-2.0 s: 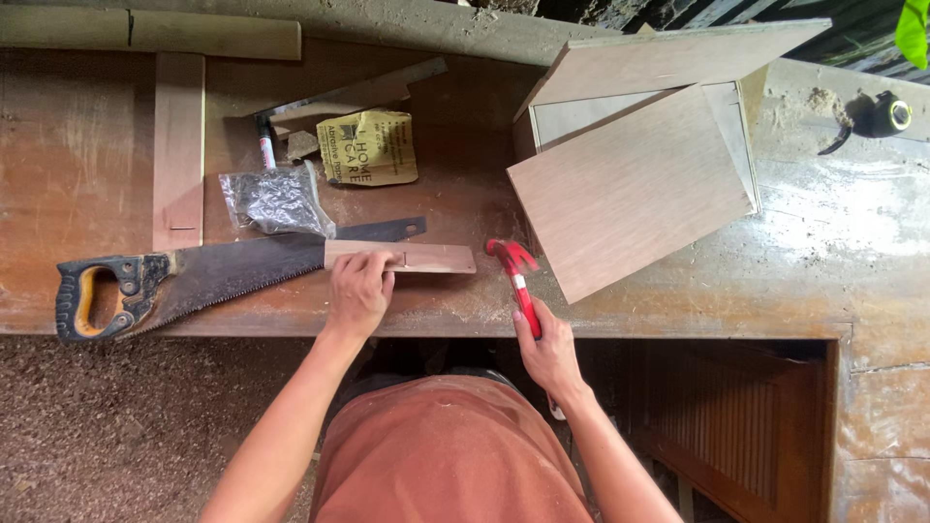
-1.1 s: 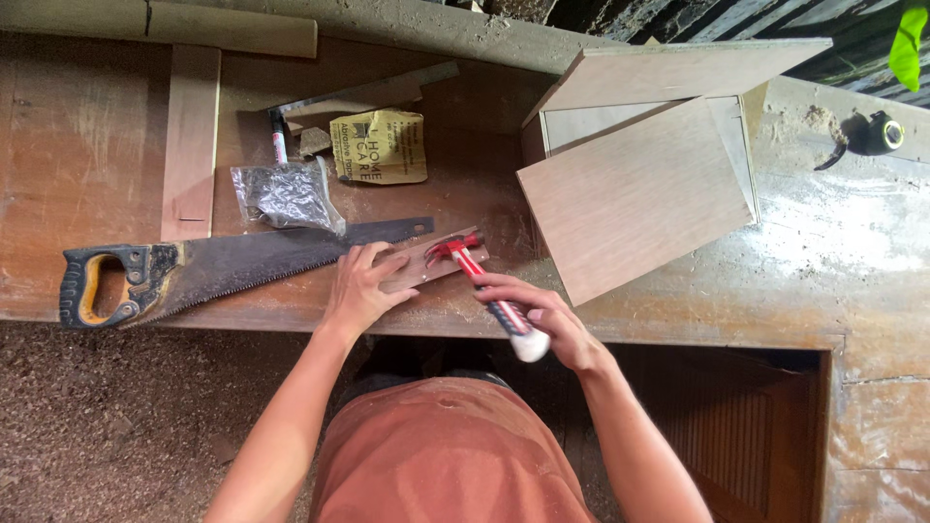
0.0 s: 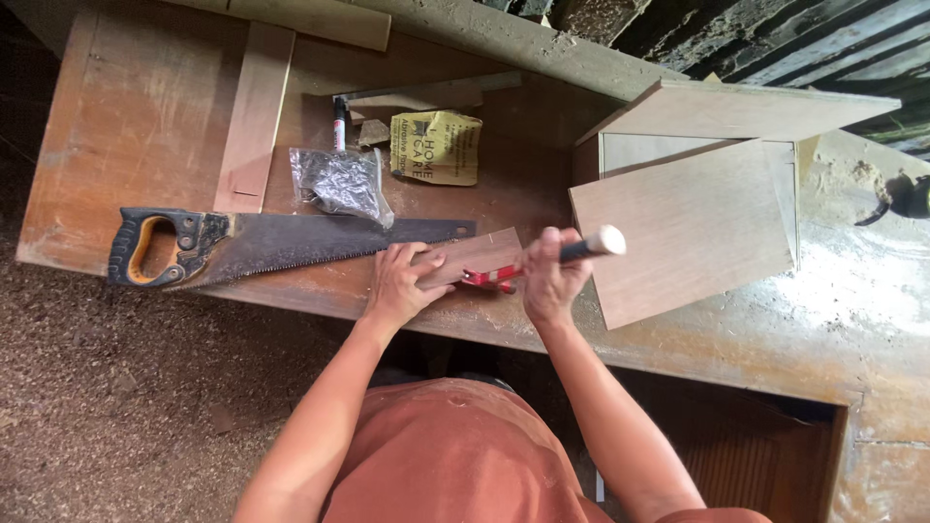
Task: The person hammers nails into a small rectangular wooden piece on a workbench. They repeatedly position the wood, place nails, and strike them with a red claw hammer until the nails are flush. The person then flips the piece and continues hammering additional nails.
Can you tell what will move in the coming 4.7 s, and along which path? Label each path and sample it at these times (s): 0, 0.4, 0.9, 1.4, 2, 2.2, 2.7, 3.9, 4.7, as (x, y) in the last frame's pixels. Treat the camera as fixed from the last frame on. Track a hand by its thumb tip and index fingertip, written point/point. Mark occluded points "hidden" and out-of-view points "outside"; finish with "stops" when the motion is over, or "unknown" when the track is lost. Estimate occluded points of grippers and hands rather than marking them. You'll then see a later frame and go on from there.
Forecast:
red claw hammer: (532, 263) (602, 264) (599, 273) (605, 273) (571, 275) (570, 274) (591, 302) (558, 329) (559, 329)
small rectangular wooden piece: (453, 261) (453, 263) (433, 278) stops
left hand: (449, 293)/(440, 261) (448, 291)/(439, 260) (417, 276)/(407, 262) (489, 276)/(490, 267) (451, 236)/(424, 189) (474, 278)/(453, 227) (464, 303)/(471, 259) (466, 308)/(473, 266) (459, 287)/(467, 267)
right hand: (547, 232)/(542, 255) (676, 234)/(643, 264) (635, 237)/(619, 270) (671, 240)/(650, 268) (605, 250)/(588, 274) (599, 260)/(583, 281) (596, 290)/(605, 292) (563, 350)/(578, 350) (572, 346)/(583, 336)

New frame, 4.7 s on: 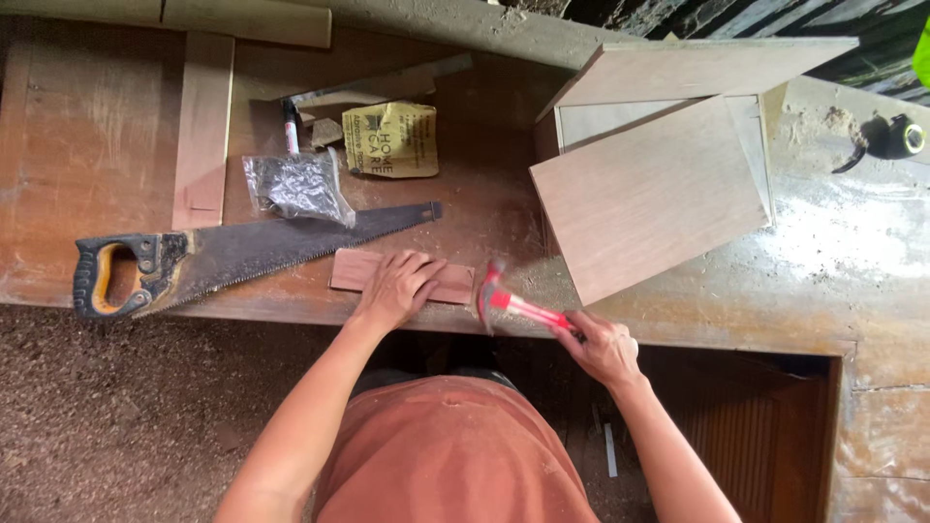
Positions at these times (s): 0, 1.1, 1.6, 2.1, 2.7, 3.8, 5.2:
red claw hammer: (541, 314) (524, 336) (531, 309) (518, 340) (540, 321) (531, 302) (494, 293)
small rectangular wooden piece: (403, 276) (400, 276) (400, 279) (399, 281) (407, 286) (414, 276) (422, 277)
left hand: (436, 283)/(441, 262) (438, 286)/(441, 266) (438, 290)/(442, 273) (436, 290)/(439, 271) (457, 305)/(439, 259) (461, 275)/(440, 230) (455, 260)/(439, 235)
right hand: (555, 330)/(565, 318) (536, 346)/(545, 331) (544, 322)/(554, 313) (530, 350)/(541, 337) (547, 344)/(532, 360) (535, 322)/(522, 332) (502, 303)/(480, 322)

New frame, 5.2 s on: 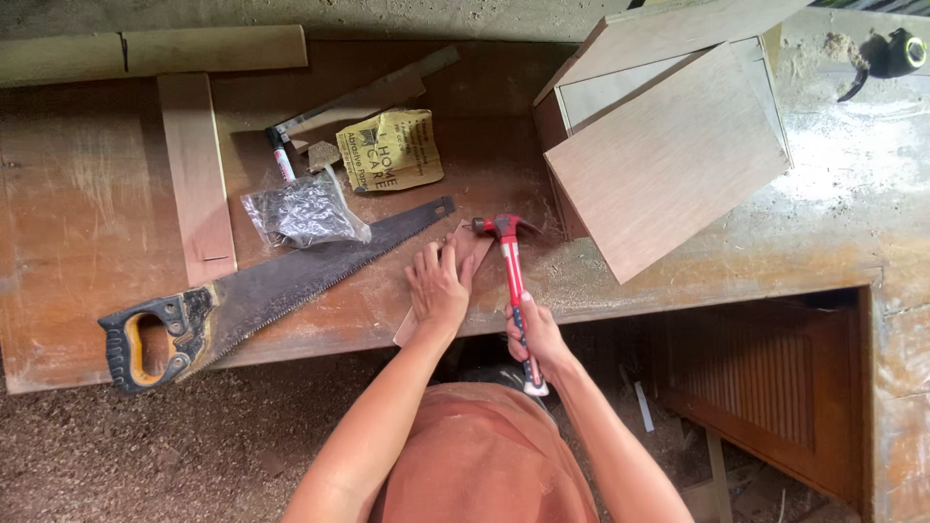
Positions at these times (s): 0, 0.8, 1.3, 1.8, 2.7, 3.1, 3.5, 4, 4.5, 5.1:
red claw hammer: (516, 286) (526, 279) (572, 298) (561, 270) (486, 249) (459, 226) (446, 218) (459, 220) (475, 272) (521, 254)
small rectangular wooden piece: (443, 285) (449, 285) (420, 281) stops
left hand: (471, 260)/(450, 237) (479, 266)/(456, 242) (465, 293)/(461, 251) (466, 292)/(458, 245) (470, 292)/(459, 249) (470, 291)/(460, 253) (471, 290)/(461, 251) (471, 292)/(459, 248) (457, 284)/(457, 244) (467, 297)/(459, 253)
right hand: (526, 295)/(507, 317) (529, 297)/(513, 305) (616, 356)/(584, 336) (556, 257)/(564, 280) (436, 216)/(468, 221) (380, 179)/(415, 189) (368, 176)/(403, 182) (429, 234)/(438, 228) (434, 300)/(455, 305) (519, 267)/(534, 279)

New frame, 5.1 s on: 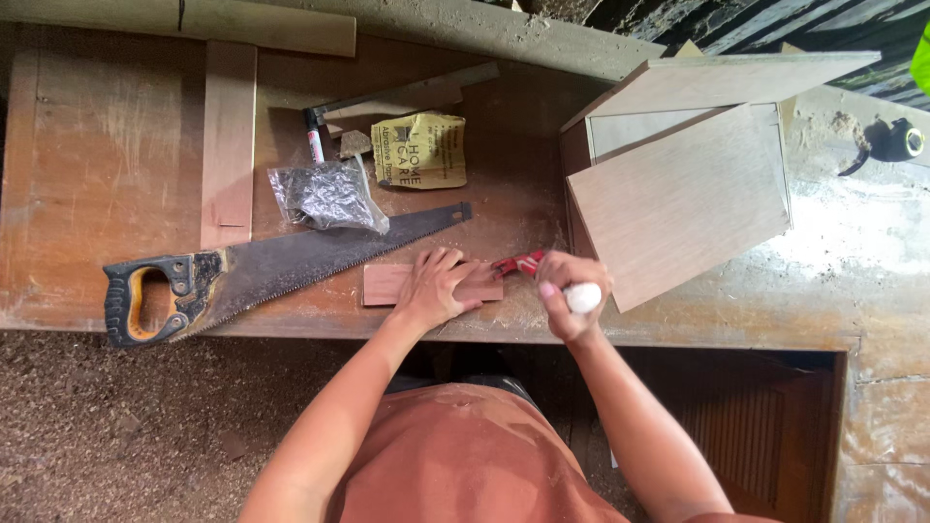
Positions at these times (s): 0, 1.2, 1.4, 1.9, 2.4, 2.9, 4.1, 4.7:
red claw hammer: (546, 273) (499, 228) (523, 247) (598, 290) (634, 316) (574, 323) (556, 323) (549, 378)
small rectangular wooden piece: (433, 283) (432, 283) (435, 283) (428, 285) (426, 282) (421, 283) (432, 294) (452, 299)
left hand: (475, 308)/(475, 264) (474, 309)/(471, 266) (478, 307)/(473, 261) (474, 308)/(468, 264) (476, 294)/(478, 251) (468, 288)/(469, 271) (468, 338)/(484, 292) (482, 333)/(484, 302)
right hand: (543, 285)/(555, 300) (462, 196)/(484, 218) (506, 226)/(520, 247) (629, 301)/(647, 292) (683, 327)/(687, 314) (608, 354)/(614, 340) (557, 346)/(565, 361) (548, 407)/(552, 393)

